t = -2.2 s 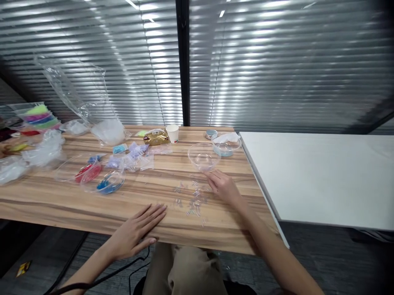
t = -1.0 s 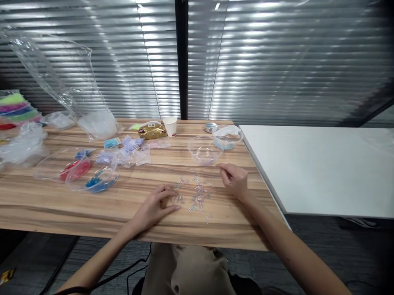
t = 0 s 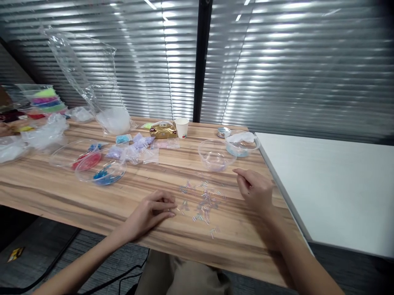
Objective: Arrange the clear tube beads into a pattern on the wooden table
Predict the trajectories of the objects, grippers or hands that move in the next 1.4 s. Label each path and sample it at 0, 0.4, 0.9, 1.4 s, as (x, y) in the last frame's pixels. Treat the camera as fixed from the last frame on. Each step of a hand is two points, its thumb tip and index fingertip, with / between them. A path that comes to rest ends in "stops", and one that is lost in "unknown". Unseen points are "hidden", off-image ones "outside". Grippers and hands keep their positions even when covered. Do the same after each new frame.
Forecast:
left hand: (172, 212)/(179, 210) (172, 209)/(173, 214) (170, 208)/(170, 216) (167, 208)/(168, 213)
right hand: (241, 175)/(232, 173) (242, 173)/(232, 172) (224, 180)/(216, 181) (230, 176)/(223, 177)

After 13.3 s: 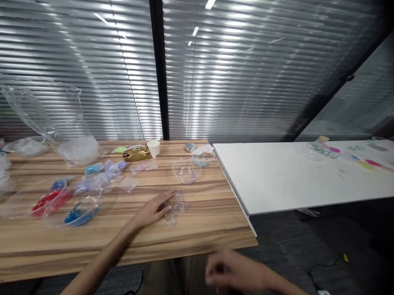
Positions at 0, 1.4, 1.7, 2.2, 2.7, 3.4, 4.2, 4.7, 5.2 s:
clear bowl with pale pink beads: (187, 171) (187, 171) (187, 171) (187, 171) (187, 171) (187, 171) (187, 171) (159, 168) (159, 168)
clear bowl with light blue beads: (203, 157) (203, 157) (203, 157) (203, 157) (203, 157) (203, 157) (203, 157) (202, 159) (190, 170)
left hand: (171, 207)/(176, 194) (176, 195)/(180, 191) (176, 195)/(181, 192) (177, 196)/(181, 193) (175, 194)/(180, 192) (174, 193)/(178, 192) (174, 193)/(177, 192) (174, 194)/(178, 192) (176, 199)/(181, 197)
right hand: (203, 272)/(204, 275) (184, 198)/(182, 197) (184, 199)/(181, 199) (183, 199)/(180, 199) (183, 198)/(181, 200) (208, 150)/(206, 150) (201, 164)/(199, 159) (202, 165)/(201, 158) (195, 176)/(192, 173)

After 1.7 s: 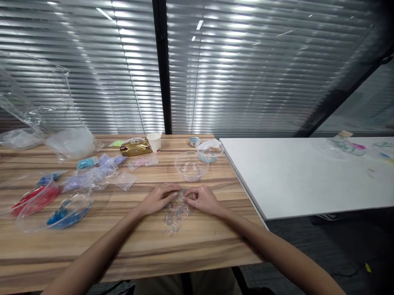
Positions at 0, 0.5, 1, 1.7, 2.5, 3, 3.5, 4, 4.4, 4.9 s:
clear bowl with pale pink beads: (191, 166) (191, 166) (191, 166) (191, 166) (191, 167) (159, 163) stops
clear bowl with light blue beads: (209, 152) (209, 152) (209, 152) (209, 152) (209, 152) (208, 154) (194, 166) stops
right hand: (187, 199)/(184, 199) (186, 199)/(183, 199) (187, 198)/(183, 200) (216, 144)/(213, 143) (207, 159)/(205, 154) (209, 161)/(207, 153) (200, 173)/(197, 169) (187, 198)/(184, 197) (188, 191)/(185, 191) (188, 192)/(183, 190)

